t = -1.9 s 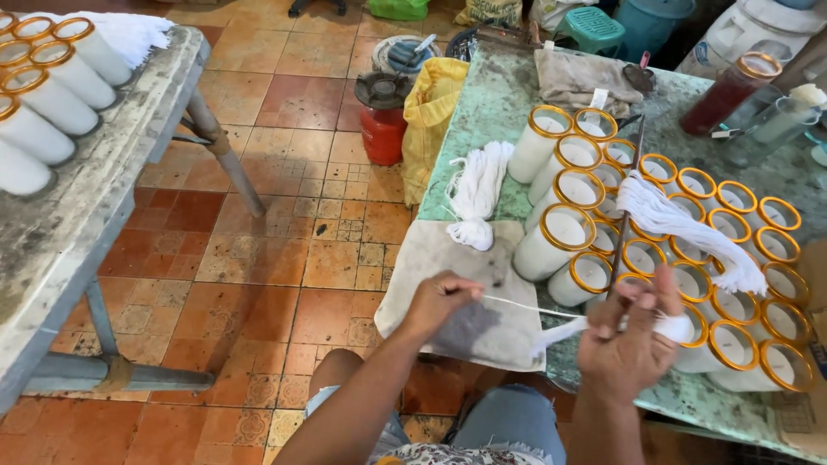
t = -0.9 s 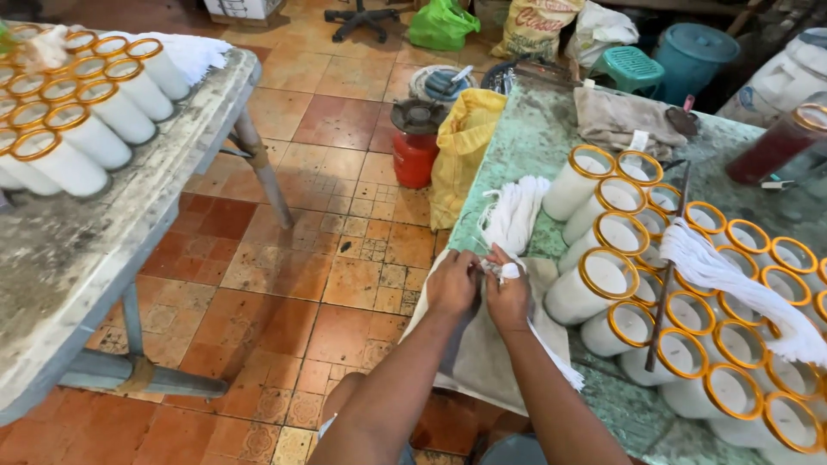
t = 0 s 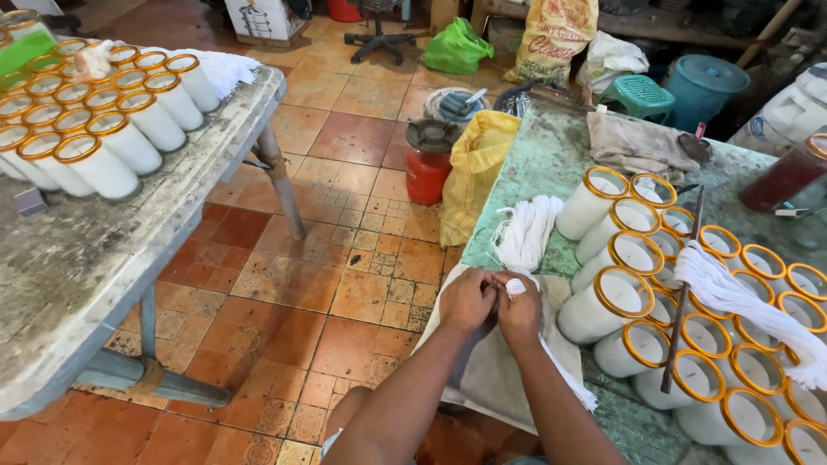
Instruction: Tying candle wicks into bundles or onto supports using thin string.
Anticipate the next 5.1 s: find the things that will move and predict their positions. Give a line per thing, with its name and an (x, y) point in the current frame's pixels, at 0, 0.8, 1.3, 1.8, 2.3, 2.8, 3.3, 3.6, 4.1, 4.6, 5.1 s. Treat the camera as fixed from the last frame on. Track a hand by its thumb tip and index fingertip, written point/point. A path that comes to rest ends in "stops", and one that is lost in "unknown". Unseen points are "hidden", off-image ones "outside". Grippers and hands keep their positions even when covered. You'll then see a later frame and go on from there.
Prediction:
small bunch of white wicks: (514, 288) (518, 289) (518, 290) (516, 290) (518, 290) (583, 368) (574, 388) (560, 385) (586, 381) (556, 424) (569, 430)
single white wick strand: hidden hidden hidden hidden (415, 274) (427, 310) (440, 349) (438, 353) (545, 371) (550, 377) (532, 370)
left hand: (494, 287)/(489, 284) (494, 287)/(489, 285) (494, 286)/(489, 285) (495, 286)/(490, 287) (358, 260)/(356, 261) (400, 304)/(406, 301) (538, 403)/(542, 395) (528, 397)/(526, 392) (553, 366)/(545, 370) (516, 366)/(513, 372) (465, 326)/(470, 328)
right hand: (497, 282)/(492, 274) (495, 282)/(492, 276) (496, 283)/(493, 276) (496, 284)/(493, 276) (498, 290)/(500, 270) (553, 351)/(548, 333) (540, 389)/(541, 368) (519, 395)/(524, 368) (551, 368)/(551, 376) (609, 390)/(601, 391) (636, 408)/(633, 403)

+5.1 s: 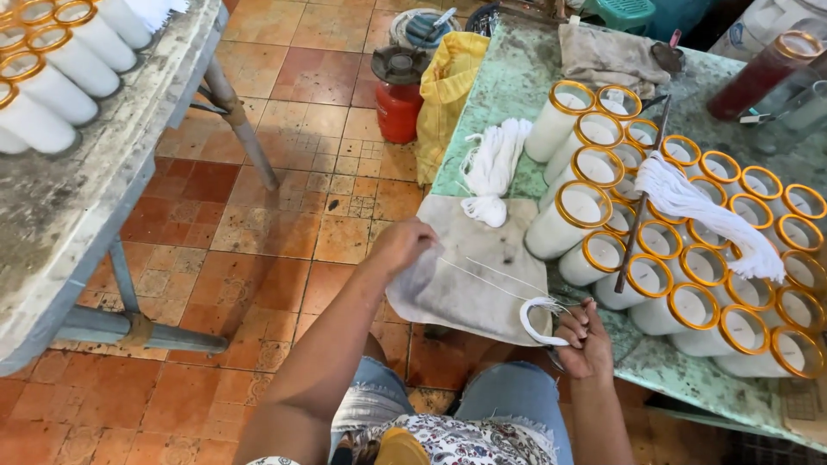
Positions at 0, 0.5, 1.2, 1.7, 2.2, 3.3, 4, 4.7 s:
small bunch of white wicks: (532, 328) (533, 330) (584, 331) (529, 273) (545, 283) (547, 274) (513, 292) (549, 293)
single white wick strand: (498, 279) (505, 280) (510, 260) (504, 261) (502, 269) (504, 265) (504, 268) (532, 281)
left hand: (432, 244)/(437, 245) (466, 258)/(466, 261) (417, 220)/(424, 226) (502, 264)/(513, 250) (495, 272)/(494, 271) (501, 268)/(500, 266) (499, 268)/(500, 265) (509, 285)/(510, 278)
right hand: (592, 303)/(589, 299) (591, 303)/(587, 299) (600, 304)/(590, 300) (502, 269)/(511, 269) (517, 269)/(515, 265) (516, 262)/(521, 259) (527, 269)/(522, 273) (567, 275)/(573, 236)

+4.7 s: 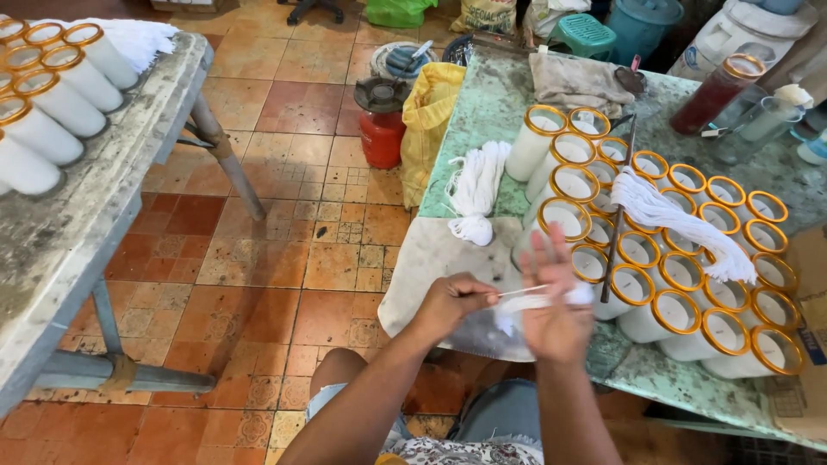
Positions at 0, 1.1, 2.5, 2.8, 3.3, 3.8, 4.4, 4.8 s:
small bunch of white wicks: (536, 302) (484, 238) (524, 313) (517, 337) (526, 339) stops
single white wick strand: hidden (444, 223) (412, 273) (495, 286) (484, 286) (502, 287) (496, 282) (486, 286)
left hand: (498, 297)/(498, 291) (435, 225)/(439, 225) (508, 287)/(500, 290) (462, 278)/(461, 280) (430, 263)/(436, 258) (467, 276)/(467, 278) (445, 265)/(449, 265) (425, 273)/(429, 272)
right hand: (552, 284)/(554, 246) (460, 244)/(482, 207) (518, 279)/(515, 290) (552, 290)/(549, 292) (575, 298)/(572, 293) (577, 300)/(576, 297) stops

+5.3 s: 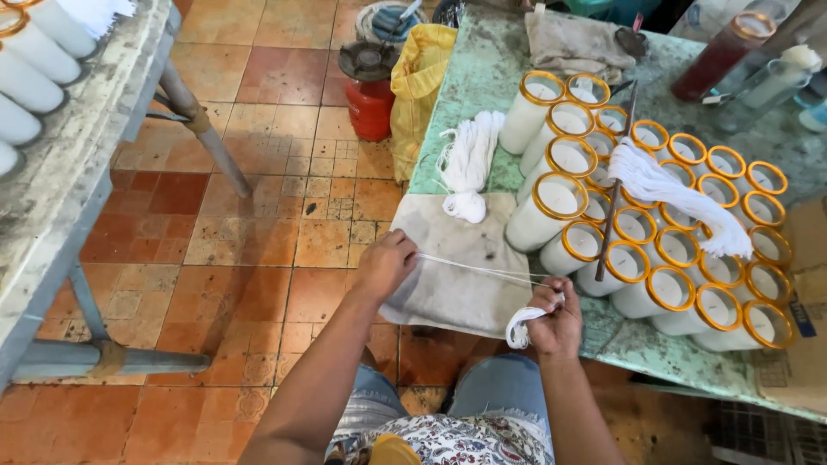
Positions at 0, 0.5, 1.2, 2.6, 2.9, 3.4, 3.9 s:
small bunch of white wicks: (521, 322) (582, 286) (508, 264) (507, 259) (484, 272) (477, 282) (506, 209)
single white wick strand: (476, 269) (468, 252) (466, 254) (464, 251) (471, 254) (455, 262) hidden
left hand: (414, 258)/(412, 257) (396, 251)/(394, 250) (461, 257)/(457, 259) (463, 255)/(462, 254) (464, 253)/(461, 251) (477, 258)/(477, 246) (431, 204)/(432, 201)
right hand: (568, 282)/(566, 283) (566, 263)/(567, 265) (478, 251)/(479, 249) (473, 249)/(475, 250) (493, 244)/(482, 247) (441, 312)/(448, 303) (477, 201)/(494, 171)

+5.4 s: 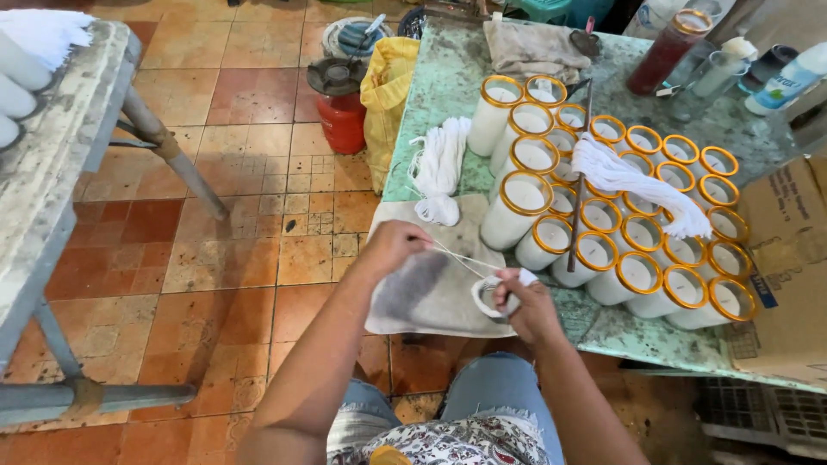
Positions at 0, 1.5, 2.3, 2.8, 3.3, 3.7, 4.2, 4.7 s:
small bunch of white wicks: (486, 297) (502, 312) (495, 265) (473, 263) (500, 263) (480, 260) (474, 263) (454, 296)
single white wick strand: (463, 257) (458, 272) (443, 284) (382, 272) (438, 258) (435, 260) (446, 254) (377, 272)
left hand: (429, 250)/(431, 246) (401, 260)/(402, 260) (435, 244)/(437, 245) (447, 262)/(445, 257) (405, 271)/(404, 261) (427, 238)/(433, 230) (450, 255)/(447, 252) (473, 268)/(473, 262)
right hand: (504, 277)/(499, 273) (549, 282)/(543, 278) (466, 265)/(466, 260) (447, 258)/(450, 257) (483, 246)/(486, 247) (456, 251)/(458, 251) (452, 253)/(451, 251) (460, 261)/(452, 254)

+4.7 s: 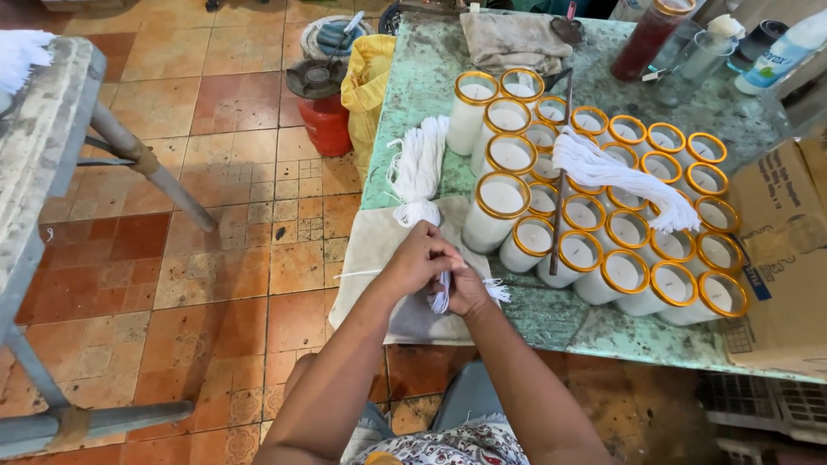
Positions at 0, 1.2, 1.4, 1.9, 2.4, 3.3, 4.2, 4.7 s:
small bunch of white wicks: (442, 292) (461, 257) (444, 277) (460, 276) (450, 234) (474, 268) (491, 311) (501, 311)
single white wick strand: (362, 273) (433, 252) (437, 250) (445, 262) hidden hidden hidden hidden
single white wick strand: hidden hidden hidden hidden (408, 220) (449, 265) (469, 275) (442, 278)
left hand: (458, 263)/(458, 257) (431, 254)/(432, 253) (429, 253)/(430, 252) (436, 258)/(436, 257) (408, 207)/(406, 206) (447, 266)/(446, 261) (439, 235)/(430, 231) (373, 259)/(374, 256)
right hand: (446, 256)/(438, 250) (439, 248)/(438, 253) (456, 240)/(442, 247) (433, 291)/(434, 248) (424, 232)/(445, 209) (446, 274)/(449, 270) (543, 272)/(538, 268) (542, 268)/(537, 267)

